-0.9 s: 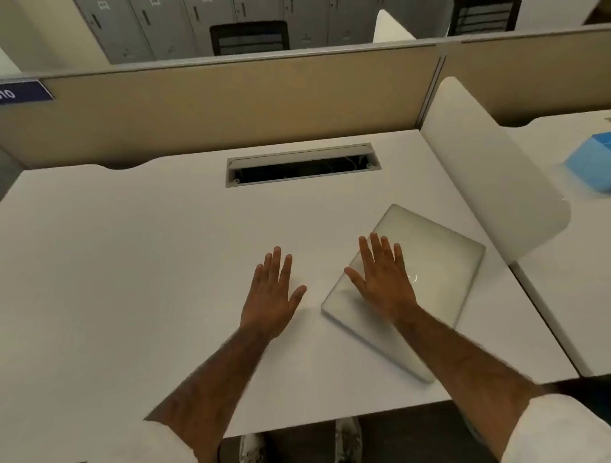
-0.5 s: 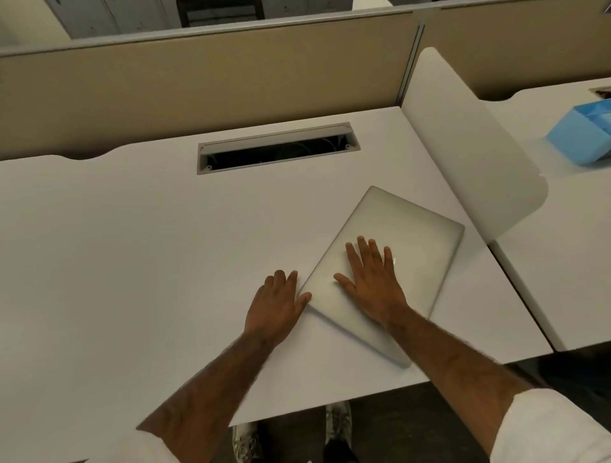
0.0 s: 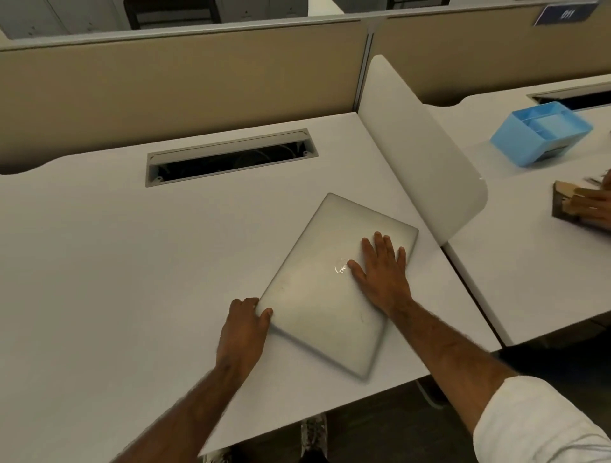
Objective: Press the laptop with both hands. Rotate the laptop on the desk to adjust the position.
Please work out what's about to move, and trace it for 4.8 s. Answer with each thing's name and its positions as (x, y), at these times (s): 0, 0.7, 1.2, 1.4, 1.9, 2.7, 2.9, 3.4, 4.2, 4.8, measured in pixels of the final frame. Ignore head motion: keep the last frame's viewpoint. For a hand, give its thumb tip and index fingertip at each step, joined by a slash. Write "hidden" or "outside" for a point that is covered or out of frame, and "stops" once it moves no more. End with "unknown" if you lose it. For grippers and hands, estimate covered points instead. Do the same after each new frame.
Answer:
silver Dell laptop: (341, 269) (348, 267) (348, 266) (340, 267) (303, 268) (230, 263) (214, 262) (212, 258) (184, 254) (182, 253)
left hand: (267, 308)/(258, 302) (289, 280)/(279, 264) (297, 267)/(298, 266) (291, 265)/(290, 260) (248, 265)/(257, 262) (173, 272)/(178, 279) (159, 273)/(163, 281) (168, 270)/(160, 253) (141, 281)/(146, 282) (131, 275)/(135, 281)
right hand: (352, 262)/(366, 241) (385, 277)/(398, 281) (383, 285)/(394, 289) (375, 292)/(386, 290) (338, 293)/(356, 291) (272, 281)/(293, 277) (259, 274)/(282, 270) (255, 268)/(272, 268) (231, 243)/(242, 245) (240, 261)/(248, 260)

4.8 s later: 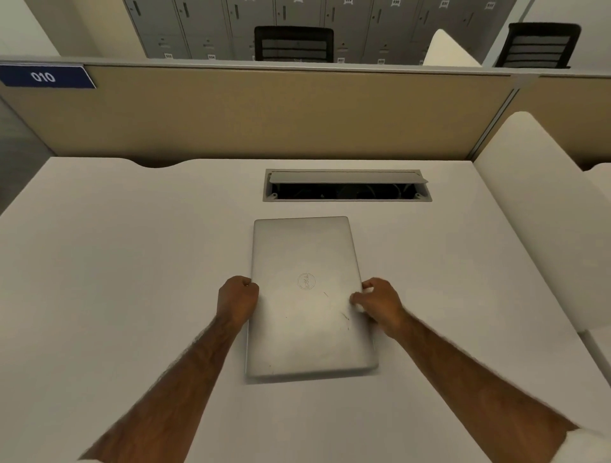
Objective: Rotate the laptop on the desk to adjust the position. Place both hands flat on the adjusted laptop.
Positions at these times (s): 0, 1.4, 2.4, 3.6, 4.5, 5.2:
silver Dell laptop: (305, 282) (307, 280) (299, 278) (313, 267) (316, 270) (318, 270)
left hand: (249, 291)/(254, 298) (252, 276)/(230, 263) (231, 268)/(225, 270) (241, 310)/(228, 305) (252, 287)/(244, 284) (245, 293)/(248, 291)
right hand: (352, 299)/(358, 300) (381, 296)/(389, 288) (372, 306)/(372, 303) (382, 243)/(385, 248) (390, 279)/(401, 282) (395, 287)/(407, 286)

